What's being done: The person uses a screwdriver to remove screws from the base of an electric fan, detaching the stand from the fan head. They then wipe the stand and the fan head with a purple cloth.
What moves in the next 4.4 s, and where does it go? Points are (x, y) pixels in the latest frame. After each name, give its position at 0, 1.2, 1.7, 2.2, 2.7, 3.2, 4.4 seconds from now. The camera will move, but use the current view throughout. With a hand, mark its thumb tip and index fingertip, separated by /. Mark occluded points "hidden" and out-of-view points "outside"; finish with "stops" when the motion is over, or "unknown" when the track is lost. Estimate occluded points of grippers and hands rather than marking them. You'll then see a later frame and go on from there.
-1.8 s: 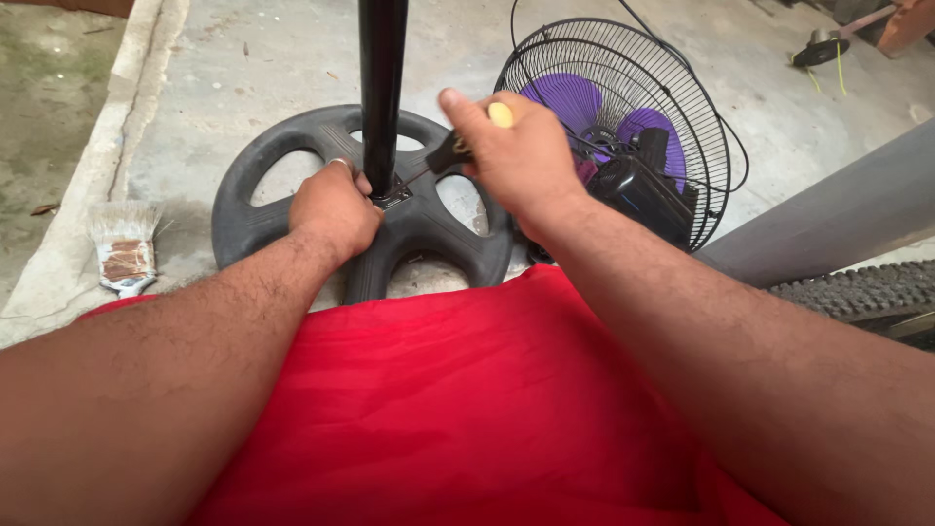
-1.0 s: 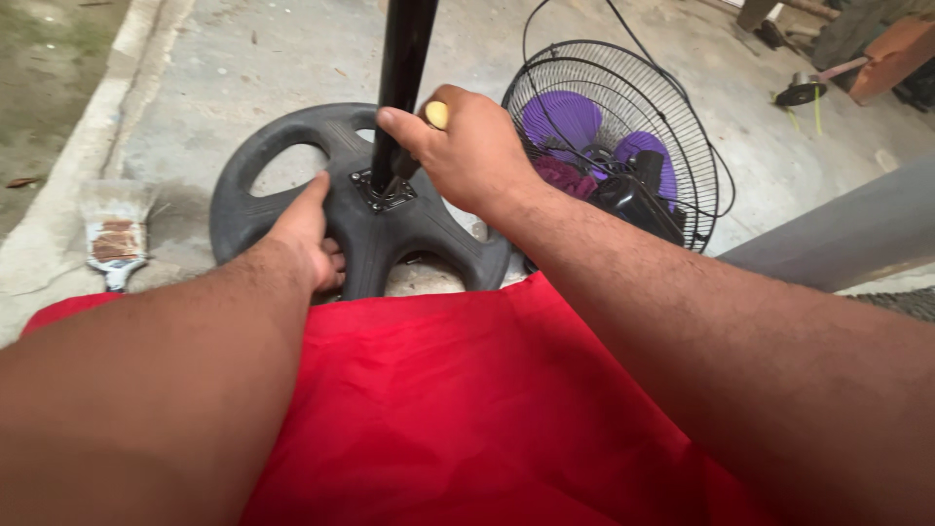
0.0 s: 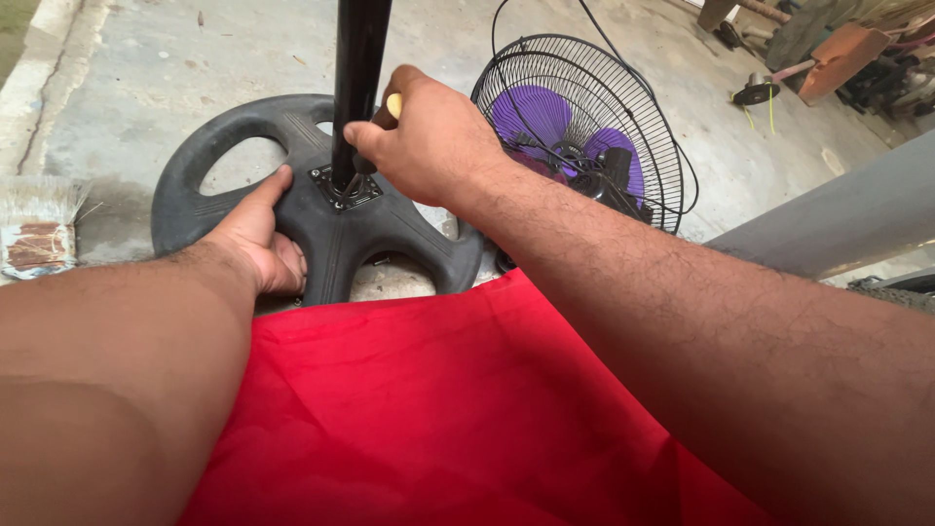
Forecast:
screwdriver with dark handle and yellow cap: (373, 143) (373, 155) (375, 154) (372, 151) (372, 146) (381, 163) (421, 224)
left hand: (294, 167)/(331, 202) (295, 165)/(320, 193) (295, 165)/(324, 190) (295, 166)/(317, 191) (297, 160)/(309, 190) (297, 166)/(328, 199) (316, 216)/(299, 211)
right hand: (354, 133)/(397, 111) (363, 123)/(409, 106) (380, 153)/(390, 115) (367, 133)/(390, 100) (345, 148)/(401, 102) (377, 125)/(413, 112) (443, 221)/(448, 222)

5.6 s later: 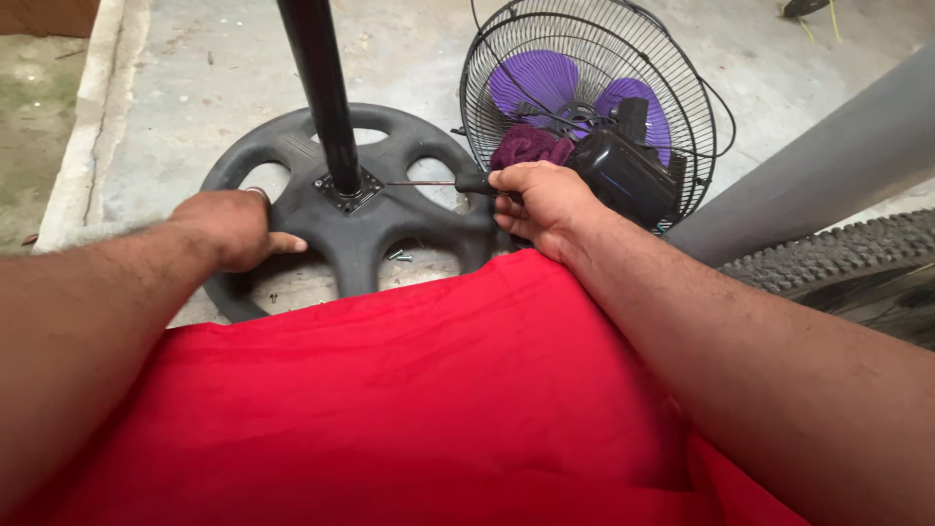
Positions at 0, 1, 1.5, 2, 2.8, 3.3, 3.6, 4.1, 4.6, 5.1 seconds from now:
screwdriver with dark handle and yellow cap: (467, 183) (332, 111) (323, 117) (292, 127) (326, 139) (350, 140) (345, 145) (360, 140) stops
black fan stand with round base: (348, 202) (336, 186) (336, 186) (336, 186) (350, 186) (340, 196) stops
black ribbed cone collar: hidden hidden hidden hidden hidden hidden (282, 2) (282, 2) (282, 2) outside
left hand: (303, 248)/(249, 219) (317, 200)/(315, 184) (318, 197)/(320, 188) (325, 193)/(320, 184) (355, 203)/(361, 221) (367, 199)/(351, 173) (367, 189)/(358, 181) (368, 188)/(356, 174) (308, 117)/(313, 98) outside
right hand: (495, 178)/(502, 175) (308, 115)/(345, 95) (300, 125)/(334, 96) (286, 115)/(280, 93) (302, 114)/(326, 88) (322, 123)/(346, 95) (349, 145)/(330, 127) (372, 122)/(364, 117) (336, 127)/(346, 104) (331, 130)/(364, 105)

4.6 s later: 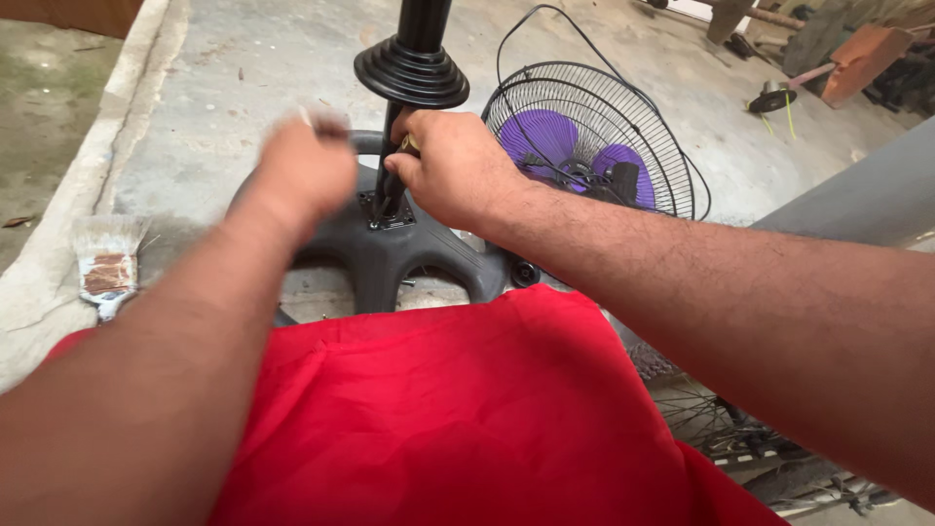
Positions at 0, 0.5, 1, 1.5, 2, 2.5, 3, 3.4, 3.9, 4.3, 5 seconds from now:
black ribbed cone collar: (412, 73) (443, 3) outside outside (410, 68) stops
left hand: (352, 149)/(357, 133) (429, 53)/(429, 11) outside (427, 5)/outside (342, 170)/(347, 184) (335, 205)/(351, 235) (351, 200)/(369, 217) stops
right hand: (387, 163)/(397, 144) (383, 164)/(411, 147) (385, 176)/(382, 159) (406, 174)/(418, 136) (384, 176)/(410, 158) (373, 171)/(394, 146) (379, 150)/(406, 142) (391, 157)/(412, 150) (399, 177)/(391, 145) (390, 191)/(402, 148) (392, 176)/(395, 146)

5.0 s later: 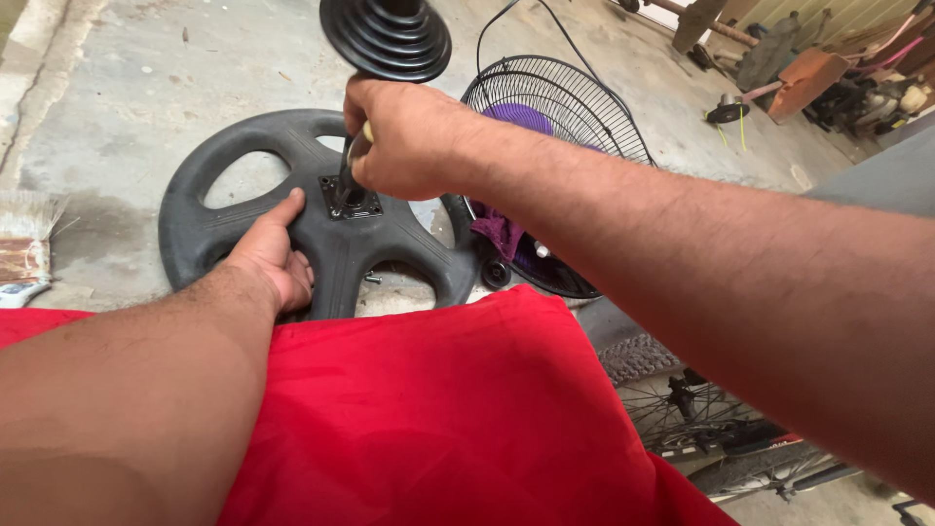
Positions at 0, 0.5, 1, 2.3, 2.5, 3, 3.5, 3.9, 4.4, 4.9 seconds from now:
screwdriver with dark handle and yellow cap: (356, 155) (358, 150) (358, 172) (364, 155) (358, 168) (365, 166) (364, 161) (365, 166) (363, 166) (365, 173)
right hand: (356, 168)/(360, 133) (351, 176)/(360, 127) (358, 152)/(366, 134) (349, 180)/(351, 124) (347, 147)/(363, 129) (375, 171)/(358, 132) (358, 172)/(372, 130) (385, 150)/(365, 127) (375, 149)/(364, 123) (371, 159)/(372, 127)

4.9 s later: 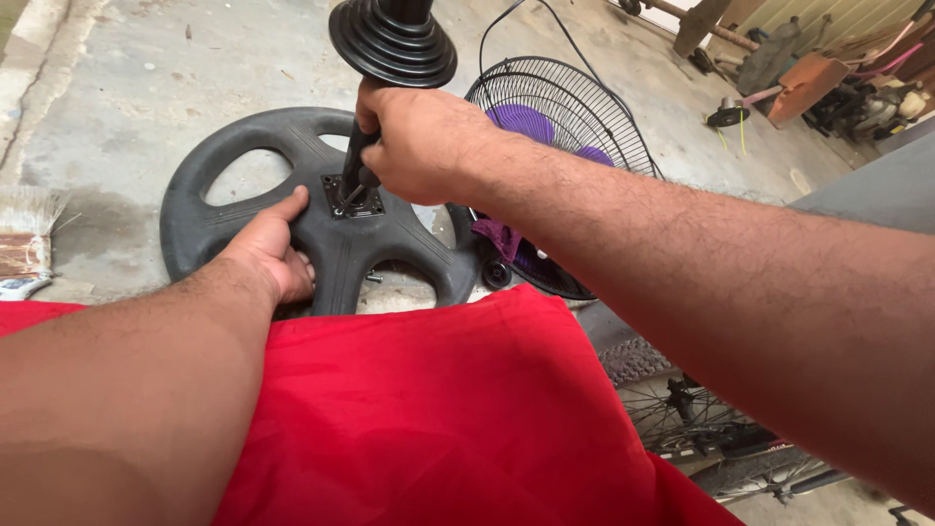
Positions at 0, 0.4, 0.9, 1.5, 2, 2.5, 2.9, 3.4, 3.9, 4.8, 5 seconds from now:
screwdriver with dark handle and yellow cap: (368, 172) (362, 173) (359, 170) (366, 171) (360, 171) (366, 150) (381, 166) (510, 231) (468, 236) (408, 236) (412, 233)
black fan stand with round base: (340, 206) (341, 204) (338, 203) (339, 204) (338, 203) (337, 204) (352, 205) (358, 230) stops
black ribbed cone collar: (393, 44) (393, 44) (393, 44) (393, 44) (393, 44) (393, 44) (393, 44) (404, 190) (411, 179) (409, 194) (410, 193)
small silver screw: (337, 212) (338, 210) (335, 210) (336, 211) (335, 210) (334, 210) (349, 212) hidden hidden (344, 240) (345, 240)
left hand: (310, 186)/(331, 206) (310, 184)/(332, 205) (310, 183)/(332, 202) (309, 183)/(335, 205) (308, 184)/(334, 205) (308, 182)/(330, 205) (315, 199)/(292, 232) (341, 225)/(313, 209) (299, 173)/(314, 185) (305, 149)/(313, 163) (307, 147)/(312, 162)
right hand: (374, 159)/(375, 127) (345, 137)/(372, 127) (349, 136)/(372, 119) (384, 154)/(369, 123) (340, 124)/(367, 131) (361, 170)/(374, 137) (395, 172)/(386, 140) (524, 237)/(527, 218) (489, 248)/(488, 226) (423, 246)/(427, 226) (425, 239)/(426, 220)

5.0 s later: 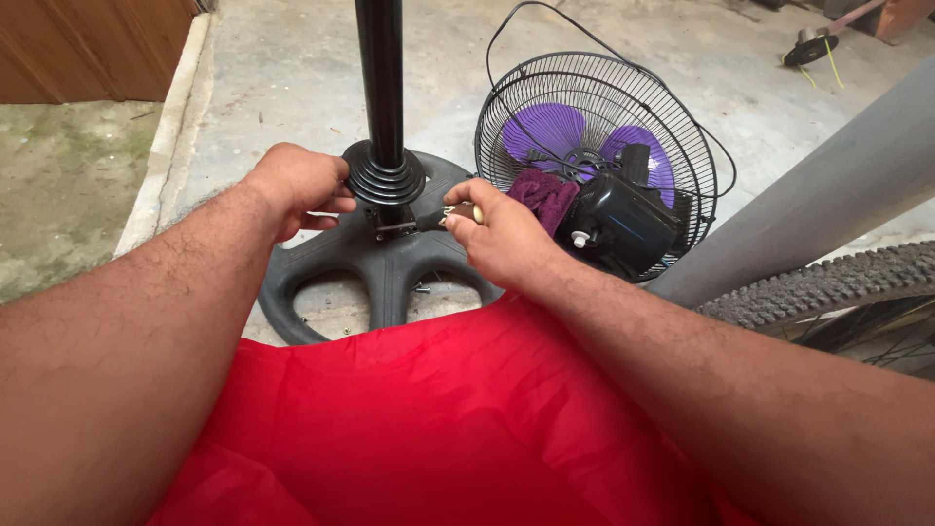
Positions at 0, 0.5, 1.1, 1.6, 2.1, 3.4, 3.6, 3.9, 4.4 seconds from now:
screwdriver with dark handle and yellow cap: (435, 221) (434, 225) (433, 215) (427, 214) (423, 210) (415, 208) (424, 192) (432, 168) (441, 170)
black ribbed cone collar: (383, 174) (384, 176) (385, 173) (381, 168) (376, 168) (373, 168) (379, 154) stops
left hand: (344, 173)/(350, 184) (345, 173)/(350, 182) (341, 169)/(348, 181) (339, 165)/(348, 177) (341, 163)/(350, 173) (342, 161)/(353, 171) (340, 180)/(354, 173) (374, 241)/(362, 225) (386, 239)/(364, 229)
right hand: (446, 223)/(447, 207) (442, 228)/(445, 209) (446, 219)/(449, 200) (437, 219)/(442, 196) (430, 212)/(434, 189) (426, 213)/(429, 190) (429, 191)/(432, 169) (443, 169)/(444, 147) (450, 170)/(451, 151)

